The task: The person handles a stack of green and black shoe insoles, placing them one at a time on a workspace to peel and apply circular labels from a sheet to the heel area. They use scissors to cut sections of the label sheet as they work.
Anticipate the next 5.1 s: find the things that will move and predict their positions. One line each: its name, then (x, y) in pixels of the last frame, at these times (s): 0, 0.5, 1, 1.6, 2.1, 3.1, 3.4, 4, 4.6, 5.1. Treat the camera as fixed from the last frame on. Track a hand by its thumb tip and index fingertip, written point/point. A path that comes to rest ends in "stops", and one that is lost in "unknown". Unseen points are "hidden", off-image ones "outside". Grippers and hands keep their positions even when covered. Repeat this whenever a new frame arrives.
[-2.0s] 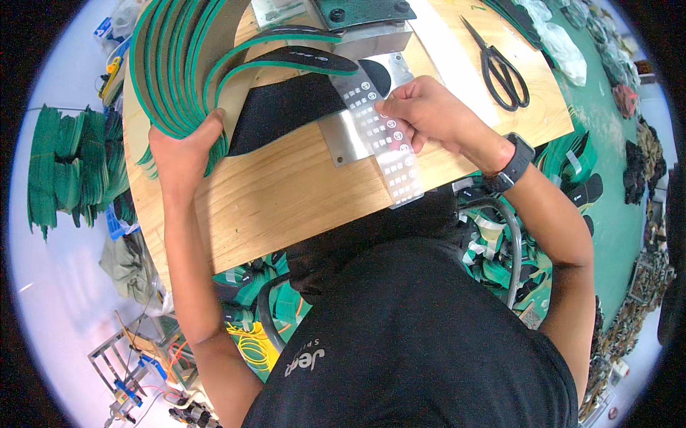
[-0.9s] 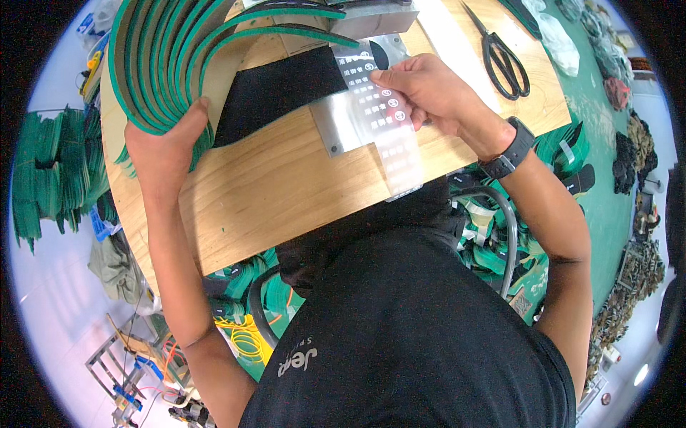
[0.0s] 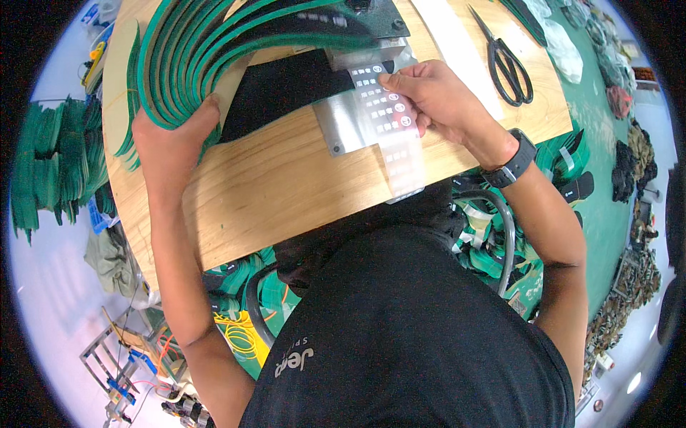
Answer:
stack of green and black insoles: (202, 80) (212, 76) (229, 69) (270, 88) (285, 97) (239, 165) (260, 173) (369, 206) (520, 21) (585, 84)
translucent label strip: (390, 123) (385, 120) (387, 129) (477, 97) (475, 102) (475, 102) (475, 102) (452, 99) (423, 97) (420, 105)
left hand: (209, 99)/(191, 82) (209, 95)/(191, 78) (217, 98)/(198, 78) (228, 138)/(205, 91) (225, 147)/(183, 103) (202, 196)/(129, 155) (201, 211)/(153, 175) (150, 213)/(128, 177) (436, 137)/(446, 127) (449, 143)/(424, 104)
right hand: (380, 78)/(386, 102) (383, 77)/(388, 101) (381, 80)/(393, 104) (486, 22)/(475, 24) (307, 194)/(296, 164) (261, 179)/(241, 135) (291, 172)/(266, 128) (347, 205)/(351, 139) (509, 42)/(529, 16) (477, 121)/(487, 121)

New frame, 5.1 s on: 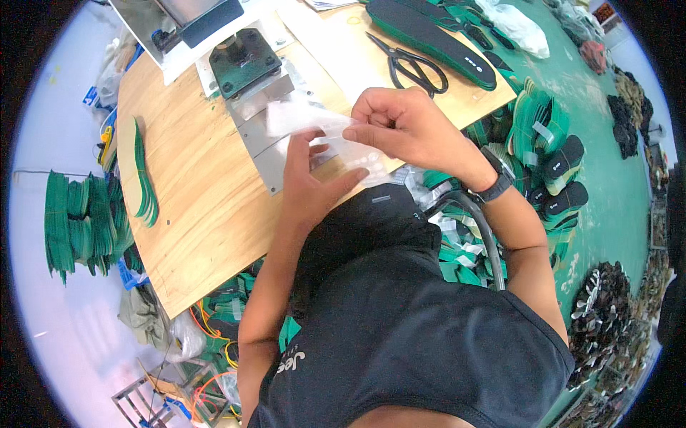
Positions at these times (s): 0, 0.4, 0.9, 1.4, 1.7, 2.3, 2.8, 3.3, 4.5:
translucent label strip: (338, 137) (337, 162) (348, 172) (320, 183) (309, 187) (337, 193) (341, 194) (349, 195) (454, 189)
black scissors: (407, 64) (407, 62) (440, 88) (406, 205) (399, 204) (383, 204) (389, 207) (396, 208) (456, 99)
left hand: (358, 159)/(331, 135) (323, 148)/(331, 151) (341, 158)/(345, 157) (311, 156)/(321, 159) (307, 167)/(311, 168) (329, 177)/(340, 179) (337, 179)/(349, 182) (343, 179)/(351, 188) (448, 237)/(440, 231)
right hand: (351, 132)/(364, 128) (420, 71)/(431, 65) (448, 109)/(458, 72) (421, 263)/(393, 196) (419, 266)/(387, 190) (403, 264)/(376, 189) (415, 265)/(375, 190) (423, 269)/(381, 192) (442, 119)/(455, 85)

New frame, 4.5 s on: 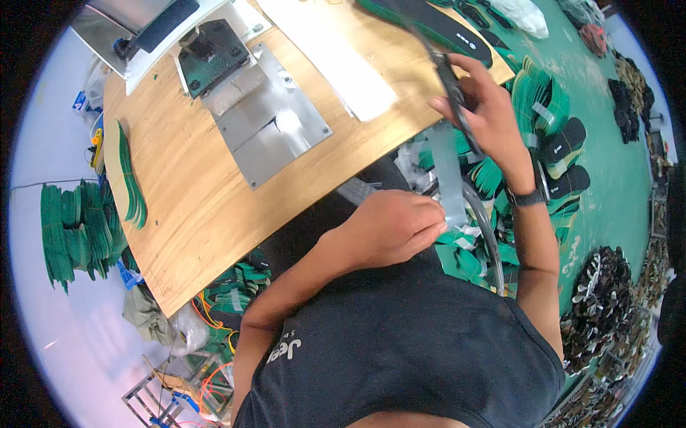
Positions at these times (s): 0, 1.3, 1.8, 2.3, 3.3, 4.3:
black scissors: (448, 80) (397, 45) stops
stack of green and black insoles with tan undersides: (124, 173) (132, 167) (153, 211) (207, 213) (191, 229) (207, 217)
yellow rubber band: hidden hidden hidden (274, 276) (151, 193) (241, 137)
left hand: (440, 230)/(432, 224) (132, 170)/(131, 184) (150, 239)/(158, 206) (177, 237)/(185, 210) (106, 280)/(105, 253) (192, 273)/(141, 240)
right hand: (433, 101)/(447, 64) outside (182, 231)/(158, 221) (301, 299)/(309, 292) (188, 266)/(157, 230) (258, 202)/(224, 159)

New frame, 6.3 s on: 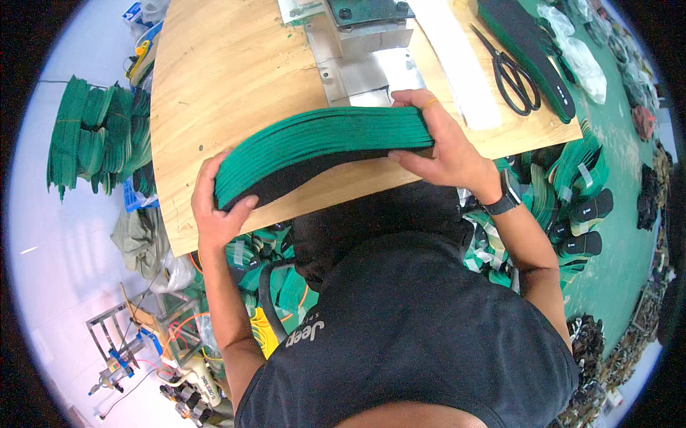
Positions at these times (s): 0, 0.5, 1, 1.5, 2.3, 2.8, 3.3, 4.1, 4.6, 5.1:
stack of green and black insoles with tan undersides: (322, 144) (334, 148) (337, 144) (332, 144) (329, 143) (327, 128) (300, 85) (305, 86) stops
translucent label strip: hidden hidden hidden hidden hidden hidden hidden hidden (440, 56) (416, 54)
yellow rubber band: (429, 104) (468, 82) (452, 109) (449, 107) (454, 107) (445, 86) (450, 67) (457, 38) (443, 75) (419, 131)
left hand: (256, 193)/(227, 152) (208, 148)/(222, 125) (272, 204)/(235, 135) (265, 208)/(232, 138) (262, 194)/(223, 130) (259, 188)/(217, 122) (245, 135)/(214, 79) (203, 146)/(180, 111) (238, 130)/(245, 110) (357, 123)/(369, 114)
right hand: (396, 157)/(398, 92) (455, 93)/(430, 70) (419, 168)/(422, 94) (420, 162)/(421, 94) (420, 154)/(425, 95) (415, 131)/(416, 78) (389, 67)/(395, 47) (432, 61)/(435, 35) (428, 2)/outside (425, 50)/(426, 58)

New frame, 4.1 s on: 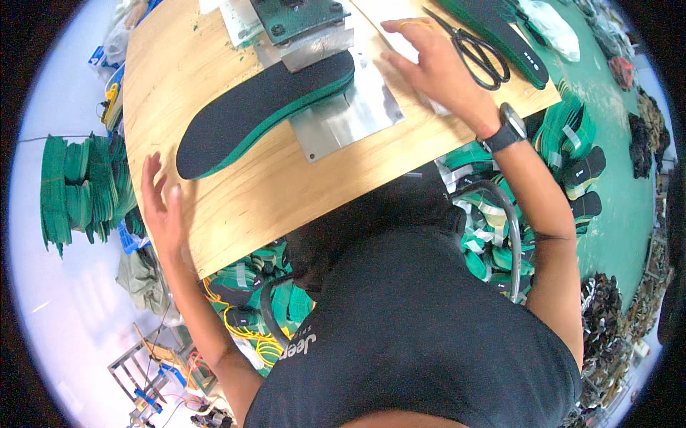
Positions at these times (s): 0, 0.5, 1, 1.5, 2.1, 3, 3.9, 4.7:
translucent label strip: hidden (400, 45) (364, 51) (341, 250) (345, 130) (353, 124) (355, 130) (362, 124)
yellow rubber band: (407, 24) (396, 66) (377, 132) (352, 221) hidden hidden hidden hidden
left hand: (179, 184)/(152, 155) (205, 165)/(207, 144) (314, 137)/(326, 123) (327, 197)/(322, 190) (281, 106)/(269, 102) (290, 113)/(263, 73) (285, 113)/(265, 72) (233, 106)/(234, 109)
right hand: (386, 54)/(384, 26) outside (372, 45)/(377, 53) (341, 260)/(368, 249) (343, 113)/(345, 136) (340, 85)/(336, 104) (342, 82)/(339, 100) (350, 78)/(349, 98)

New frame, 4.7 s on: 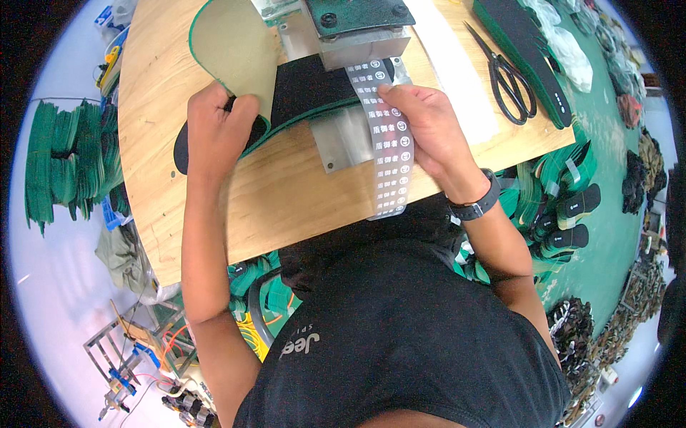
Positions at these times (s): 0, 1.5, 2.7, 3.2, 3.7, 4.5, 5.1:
stack of green and black insoles with tan undersides: (273, 102) (268, 101) (283, 100) (267, 104) (286, 100) (260, 107) (270, 106)
translucent label strip: (388, 139) (380, 140) (414, 144) (380, 138) (381, 146) (379, 140) (378, 149)
left hand: (246, 96)/(246, 98) (241, 84)/(244, 87) (278, 100)/(266, 81) (244, 84)/(244, 89) (299, 112)/(278, 63) (238, 88)/(239, 91) (255, 95)/(250, 94)
right hand: (384, 88)/(378, 108) (379, 91)/(376, 113) (427, 89)/(415, 102) (379, 92)/(375, 116) (386, 92)/(379, 120) (383, 95)/(377, 118) (377, 96)/(373, 121)

